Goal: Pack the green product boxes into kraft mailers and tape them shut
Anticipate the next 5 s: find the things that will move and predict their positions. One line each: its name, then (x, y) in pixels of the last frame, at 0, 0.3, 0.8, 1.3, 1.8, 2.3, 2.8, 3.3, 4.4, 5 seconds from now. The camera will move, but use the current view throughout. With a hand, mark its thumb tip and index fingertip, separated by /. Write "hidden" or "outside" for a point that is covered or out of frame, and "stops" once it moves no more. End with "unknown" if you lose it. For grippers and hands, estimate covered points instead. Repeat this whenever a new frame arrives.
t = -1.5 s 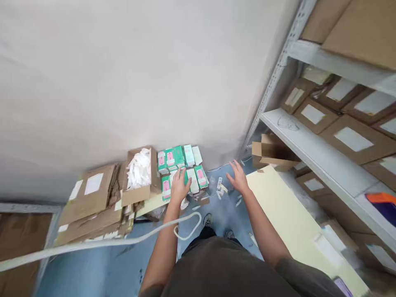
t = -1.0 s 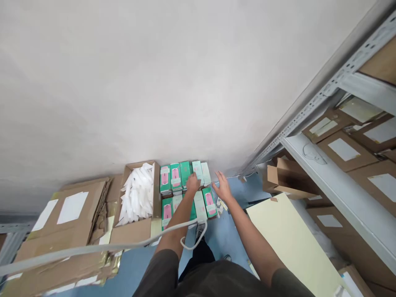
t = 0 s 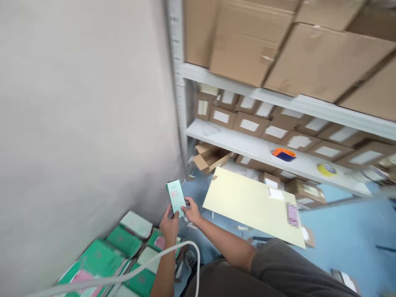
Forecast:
light green product box: (176, 197) (227, 184) (248, 197) (247, 189) (255, 192) (256, 193) (256, 194) (259, 193) (270, 192) (286, 191)
white bottle: hidden hidden hidden hidden hidden hidden (259, 192) (260, 190) (288, 173) (296, 165)
right hand: (180, 208)/(182, 200) (234, 195)/(236, 186) (254, 203)/(253, 200) (247, 187)/(252, 186) (255, 194)/(258, 188) (257, 197)/(259, 190) (262, 194)/(263, 190) (261, 194)/(262, 188) (292, 167)/(296, 165) (297, 175)/(294, 159)

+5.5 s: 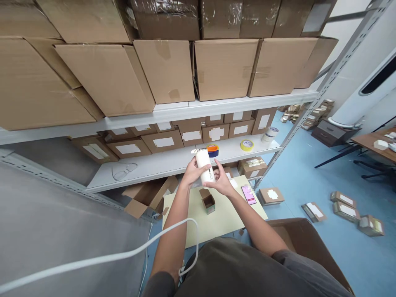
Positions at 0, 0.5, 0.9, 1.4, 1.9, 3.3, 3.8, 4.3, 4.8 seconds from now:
white bottle: (205, 167) (207, 167) (208, 169) (207, 173) (207, 178) (209, 191) (209, 199) (208, 200) hidden
left hand: (211, 165)/(205, 155) (211, 162)/(208, 158) (212, 167)/(207, 158) (210, 169)/(205, 157) (205, 170)/(205, 161) (213, 195)/(209, 189) (214, 203)/(206, 196) (207, 196)/(206, 193) (209, 202)/(207, 198)
right hand: (204, 185)/(216, 158) (205, 185)/(216, 160) (205, 187)/(217, 161) (205, 188)/(214, 164) (205, 194)/(212, 169) (214, 194)/(217, 200) (214, 199)/(215, 203) (212, 202)/(211, 198) (213, 203)/(210, 200)

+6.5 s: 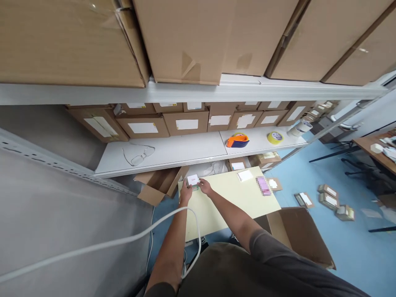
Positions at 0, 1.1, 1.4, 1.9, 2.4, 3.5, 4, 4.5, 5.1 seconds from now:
orange and blue tape dispenser: (237, 141) (237, 141) (237, 141) (233, 142) (238, 173) (249, 195) (245, 195) stops
left hand: (192, 184)/(186, 178) (218, 173)/(218, 165) (232, 172)/(232, 165) (224, 185)/(222, 176) (222, 184)/(223, 178) (217, 234)/(214, 224) outside unknown
right hand: (196, 183)/(196, 179) (240, 178)/(238, 171) (246, 154)/(245, 145) (237, 147)/(232, 141) (244, 182)/(240, 176) (240, 196)/(236, 192) outside unknown

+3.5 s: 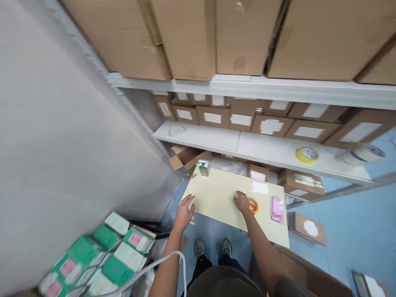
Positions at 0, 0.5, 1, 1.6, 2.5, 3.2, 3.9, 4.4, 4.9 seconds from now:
kraft mailer box with white labels: hidden outside outside outside hidden (108, 291) (211, 193) (226, 195) (210, 193)
left hand: (192, 204)/(195, 197) outside/(112, 280) outside outside unknown
right hand: (235, 197)/(235, 193) (150, 237)/(147, 224) outside outside outside outside/(146, 287) (218, 221)/(223, 204) (233, 212)/(232, 213) (224, 204)/(226, 195)

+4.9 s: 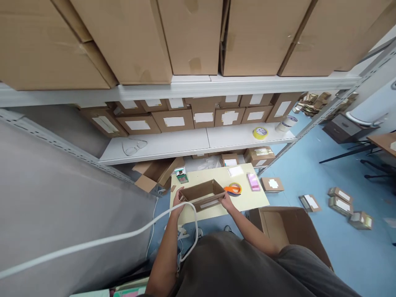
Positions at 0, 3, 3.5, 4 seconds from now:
kraft mailer box with white labels: (202, 196) (197, 198) (194, 199) (190, 198)
right hand: (218, 199)/(216, 191) (210, 196)/(213, 190) (205, 199)/(209, 194) (202, 197)/(204, 193)

